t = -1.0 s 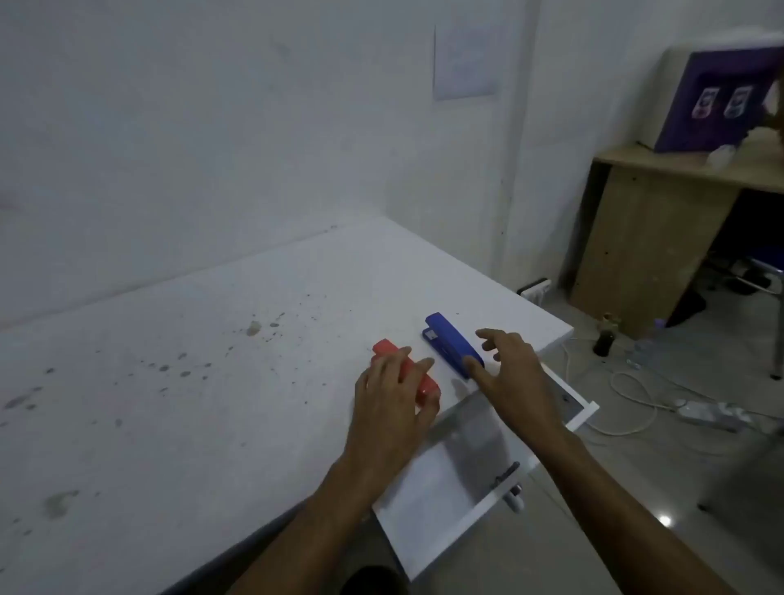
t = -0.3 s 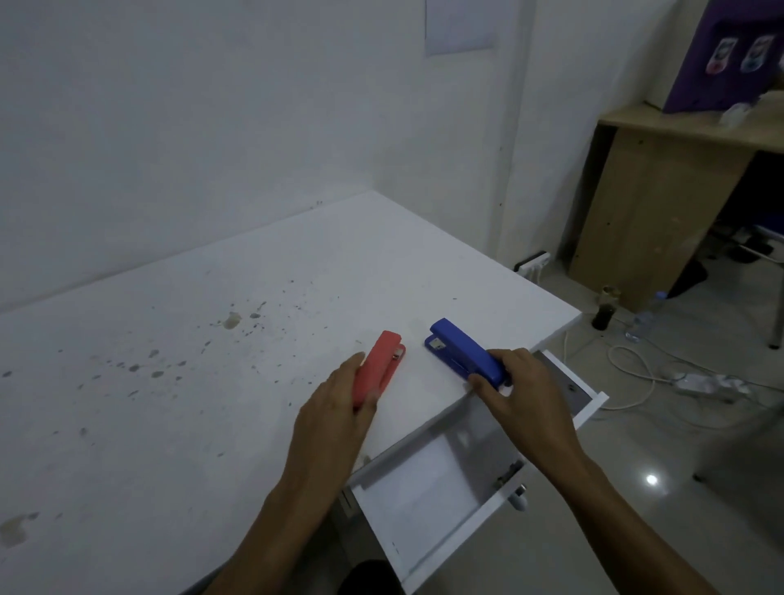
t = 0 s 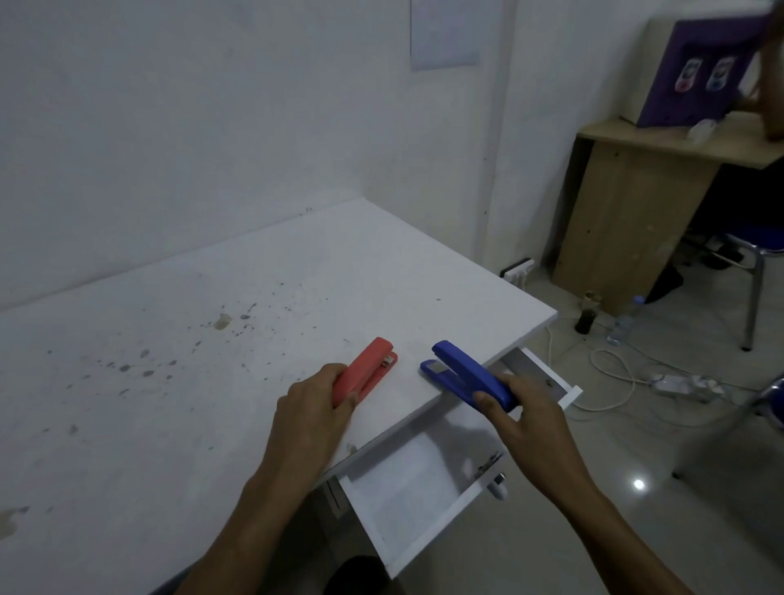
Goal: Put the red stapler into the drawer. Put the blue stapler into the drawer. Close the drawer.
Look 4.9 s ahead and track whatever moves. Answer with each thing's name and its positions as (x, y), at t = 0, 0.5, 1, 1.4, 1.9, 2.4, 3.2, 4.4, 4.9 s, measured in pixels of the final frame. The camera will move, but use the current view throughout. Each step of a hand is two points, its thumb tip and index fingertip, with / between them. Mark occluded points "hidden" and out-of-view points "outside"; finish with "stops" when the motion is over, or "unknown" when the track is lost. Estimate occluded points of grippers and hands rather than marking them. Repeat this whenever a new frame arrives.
red stapler: (364, 372) (387, 470) (444, 473) (450, 467) (453, 485) (453, 485) (453, 485) hidden hidden
blue stapler: (469, 374) (516, 429) (530, 452) (534, 448) (520, 423) (491, 402) (491, 413) hidden hidden
white desk drawer: (447, 460) (447, 460) (447, 460) (447, 460) (447, 460) (447, 460) (447, 460) (442, 424) (428, 407)
left hand: (362, 391)/(344, 363) (385, 500)/(367, 458) (438, 490)/(427, 461) (443, 494)/(435, 458) (429, 420)/(412, 380) (408, 410)/(393, 370) (409, 412)/(391, 371) (408, 411)/(391, 369) (405, 400)/(388, 364)
right hand: (479, 393)/(481, 376) (536, 440)/(526, 436) (552, 462)/(540, 456) (552, 459)/(546, 452) (526, 434)/(532, 415) (497, 410)/(501, 400) (529, 482)/(525, 464) (464, 451)/(451, 433) (453, 428)/(435, 408)

